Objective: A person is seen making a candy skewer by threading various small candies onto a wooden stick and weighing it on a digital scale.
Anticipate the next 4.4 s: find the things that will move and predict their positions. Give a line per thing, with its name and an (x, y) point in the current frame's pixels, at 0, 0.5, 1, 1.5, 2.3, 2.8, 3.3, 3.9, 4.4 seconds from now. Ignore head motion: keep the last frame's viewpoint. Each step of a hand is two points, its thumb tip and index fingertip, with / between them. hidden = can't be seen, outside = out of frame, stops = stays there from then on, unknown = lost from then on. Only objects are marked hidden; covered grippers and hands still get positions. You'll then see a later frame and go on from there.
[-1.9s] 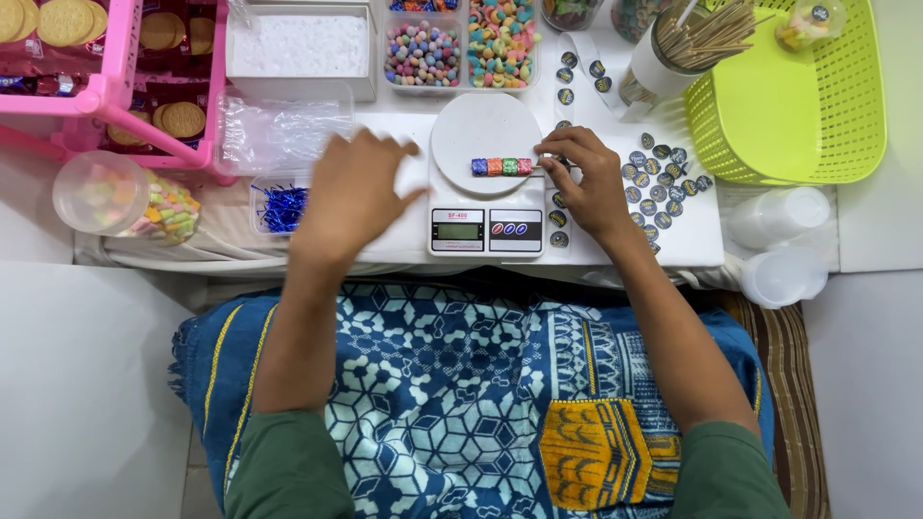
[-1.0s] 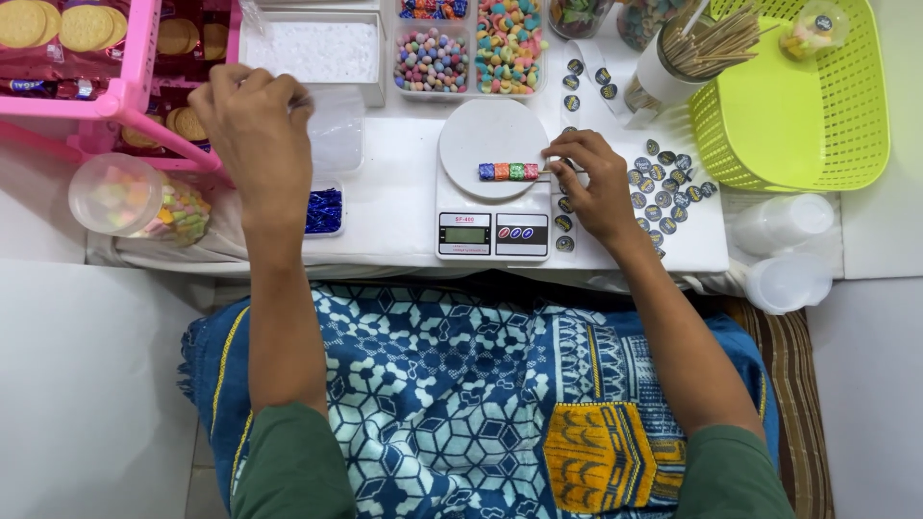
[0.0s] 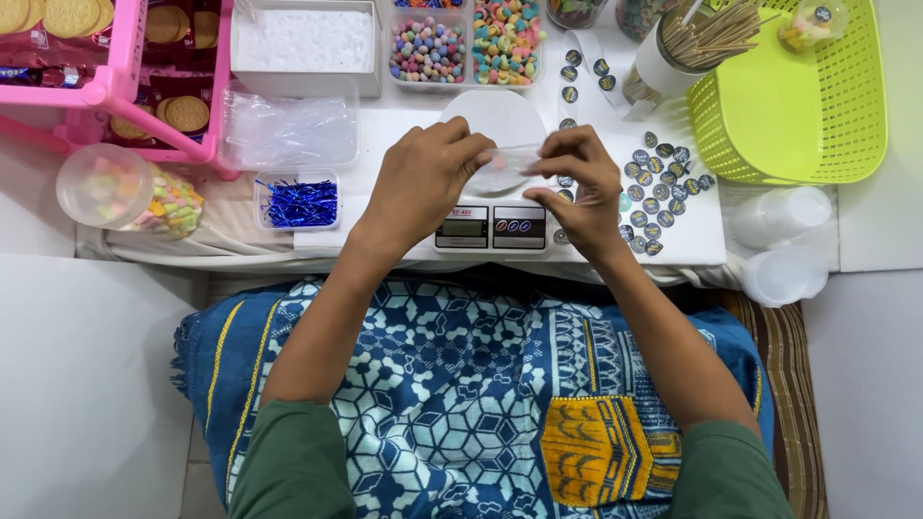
wooden skewer with colorful cube candies: (506, 163) (506, 163) (506, 163) (506, 163) (506, 163) (506, 163) (510, 173) (526, 163) (519, 171)
small clear plastic bag: (506, 161) (514, 167) (510, 170) (527, 168) (514, 162) (479, 161) (461, 160) stops
left hand: (495, 150)/(487, 157) (480, 200)/(515, 134) (496, 199)/(515, 144) (505, 169)/(513, 163) (501, 211)/(509, 137) (458, 189)/(464, 135) (460, 176)/(446, 138) (457, 170)/(442, 142) (463, 174)/(450, 142)
right hand: (518, 188)/(526, 169) (513, 196)/(512, 171) (522, 186)/(503, 173) (524, 186)/(496, 176) (516, 185)/(489, 168) (510, 199)/(495, 171) (567, 162)/(566, 151) (582, 154)/(580, 154) (577, 153)/(576, 153)

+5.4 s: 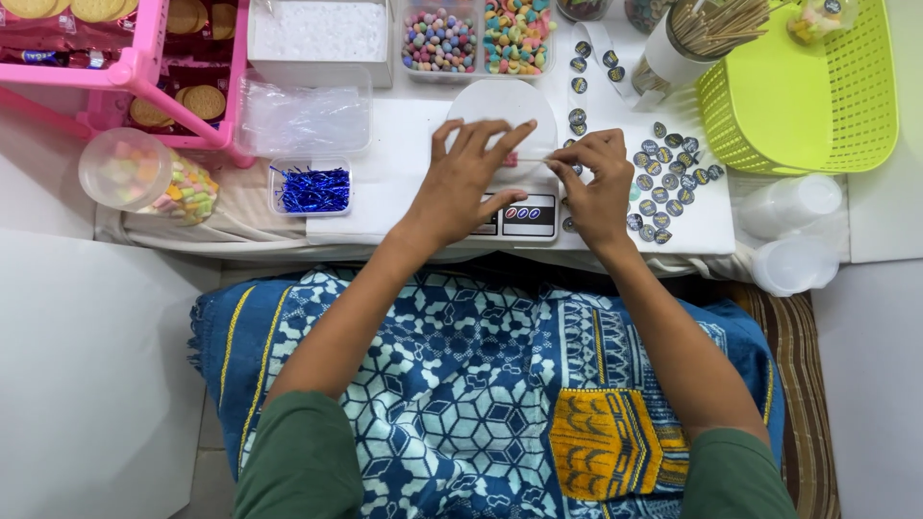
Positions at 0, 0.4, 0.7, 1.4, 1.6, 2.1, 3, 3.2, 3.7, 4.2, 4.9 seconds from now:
wooden skewer with colorful cube candies: (509, 159) (514, 147) (511, 146) (507, 146) (501, 146) (496, 144) (491, 143) (492, 142) (490, 144) stops
small clear plastic bag: (519, 161) (489, 143) (498, 143) (502, 142) (503, 141) (503, 142) (504, 142) (504, 140) (505, 144) (519, 155) (517, 151)
left hand: (530, 195)/(531, 124) (451, 150)/(444, 108) (449, 154)/(453, 131) (465, 157)/(466, 124) (467, 158)/(467, 124) (468, 158)/(466, 123) (476, 159)/(488, 129) (472, 160)/(483, 125) (474, 159)/(487, 128) (516, 194)/(515, 137) (525, 194)/(515, 130)
right hand: (545, 157)/(548, 160) (563, 150)/(564, 149) (563, 150)/(561, 149) (570, 148)/(566, 145) (564, 148)/(561, 145) (561, 150)/(556, 144) (565, 148)/(558, 144) (568, 147)/(561, 142) (562, 147)/(557, 145) (546, 156)/(552, 149) (546, 158)/(548, 151)

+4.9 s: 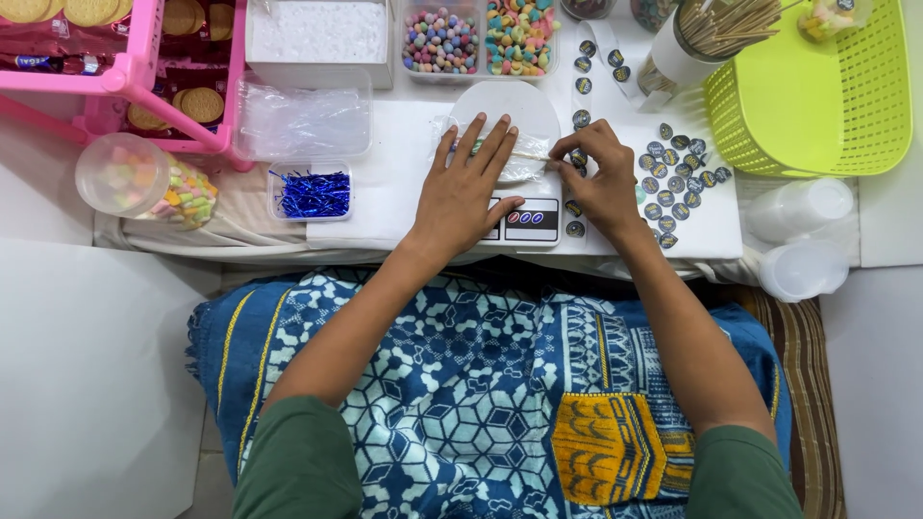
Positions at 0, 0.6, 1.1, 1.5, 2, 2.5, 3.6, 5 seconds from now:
left hand: (527, 198)/(517, 133) (503, 194)/(514, 140) (503, 171)/(503, 160) (503, 171)/(503, 158) (506, 171)/(503, 159) (503, 171)/(501, 162) (503, 159)/(500, 159) (496, 163)/(494, 161)
right hand: (550, 161)/(551, 154) (518, 174)/(519, 168) (520, 163)/(527, 169) (508, 140)/(511, 129) (511, 147)/(512, 142) (506, 159)/(504, 151) (509, 156)/(507, 157) (508, 165)/(506, 164)

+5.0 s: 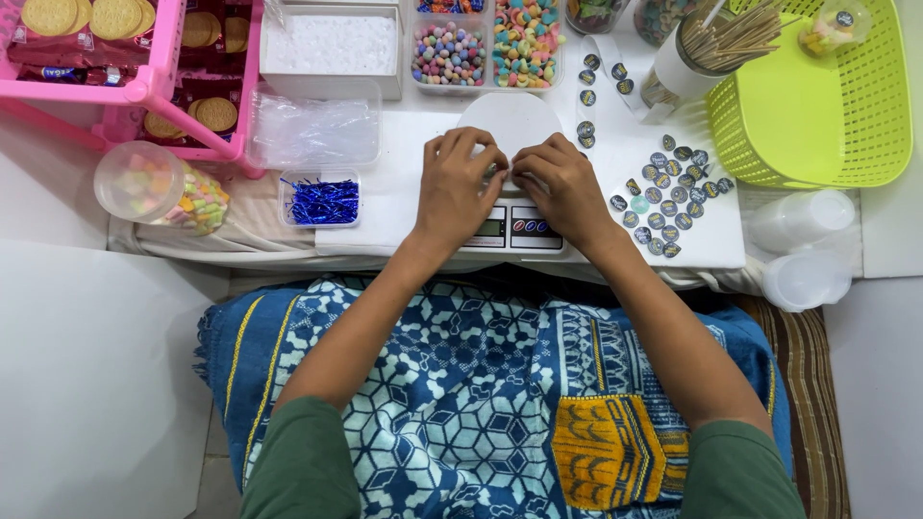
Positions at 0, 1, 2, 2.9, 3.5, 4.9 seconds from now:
wooden skewer with colorful cube candies: hidden (498, 167) (505, 145) (495, 152) (483, 156) (484, 170)
small clear plastic bag: hidden (492, 157) (495, 130) (485, 139) (472, 144) (471, 161)
left hand: (503, 172)/(500, 170) (477, 147)/(468, 140) (505, 157)/(506, 160) (511, 171)/(503, 158) (517, 170)/(486, 150) (522, 172)/(499, 168)
right hand: (514, 174)/(513, 173) (527, 173)/(516, 176) (536, 160)/(531, 164) (519, 174)/(517, 164) (515, 175)/(511, 156) (514, 176)/(513, 175)

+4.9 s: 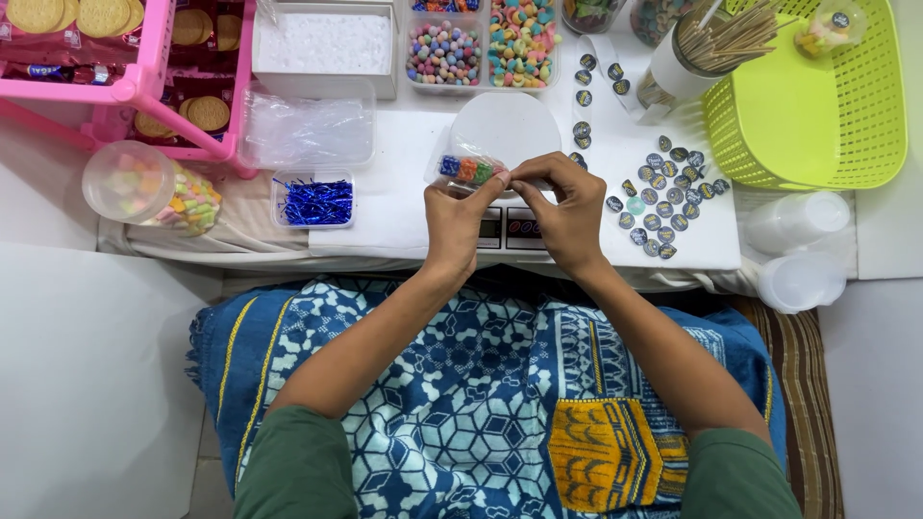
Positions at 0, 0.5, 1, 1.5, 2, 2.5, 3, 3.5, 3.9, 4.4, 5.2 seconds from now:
wooden skewer with colorful cube candies: (480, 172) (484, 172) (486, 157) (505, 152) (499, 160) (512, 150) stops
small clear plastic bag: (467, 163) (472, 164) (479, 147) (502, 141) (495, 148) (505, 136) stops
left hand: (518, 174)/(495, 170) (522, 177)/(503, 174) (513, 166)/(504, 165) (467, 137)/(475, 114) (420, 119)/(423, 109) (311, 183)/(322, 182) (303, 189)/(321, 195) (273, 189)/(283, 186) (273, 192)/(275, 184) (299, 189)/(309, 189) (296, 184)/(317, 186)
right hand: (510, 178)/(509, 177) (517, 176)/(515, 163) (517, 175)/(507, 173) (531, 170)/(519, 171) (525, 176)/(516, 170) (538, 165)/(529, 162) stops

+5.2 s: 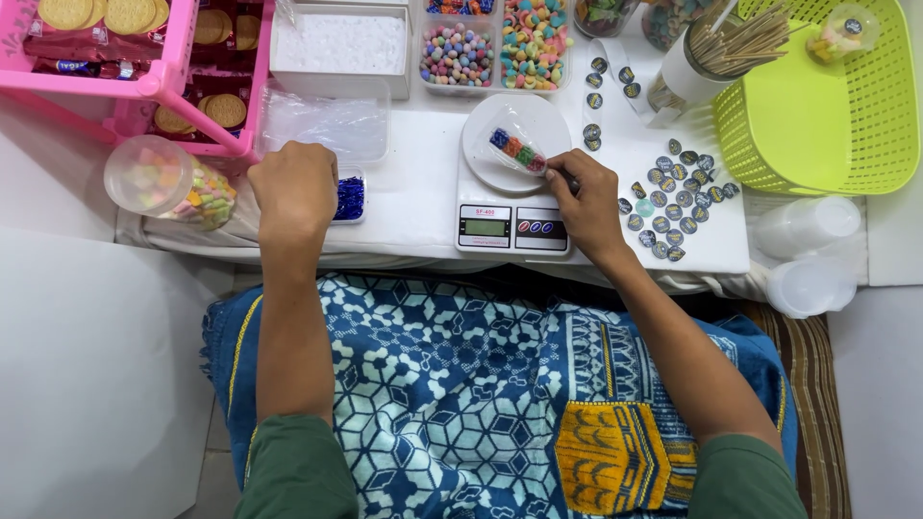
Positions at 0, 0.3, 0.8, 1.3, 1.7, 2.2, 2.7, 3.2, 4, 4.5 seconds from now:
wooden skewer with colorful cube candies: (522, 153) (522, 153) (528, 156) (506, 182) (504, 180) (515, 160) (496, 210) (475, 263) (509, 169) (497, 174)
small clear plastic bag: (516, 140) (517, 140) (522, 142) (496, 170) (494, 167) (507, 147) (471, 156) (464, 267) (500, 158) (487, 165)
blue metallic twist tie: hidden hidden hidden hidden hidden (534, 183) (521, 212) (506, 244) (535, 194) (524, 192)
left hand: (307, 182)/(328, 184) (309, 180)/(324, 181) (473, 162)/(477, 151) (523, 197)/(524, 182) (524, 196)/(521, 176) (533, 189)/(525, 186) (522, 185)/(517, 191) (509, 231)/(495, 232) (530, 198)/(525, 206) (523, 198)/(517, 209)
right hand: (549, 169)/(540, 168) (549, 169)/(541, 169) (549, 169)/(538, 172) (528, 188)/(536, 175) (529, 188)/(535, 182) (546, 176)/(540, 178) (534, 185)/(520, 192) (516, 244)/(501, 259) (550, 181)/(534, 188) (532, 186)/(523, 192)

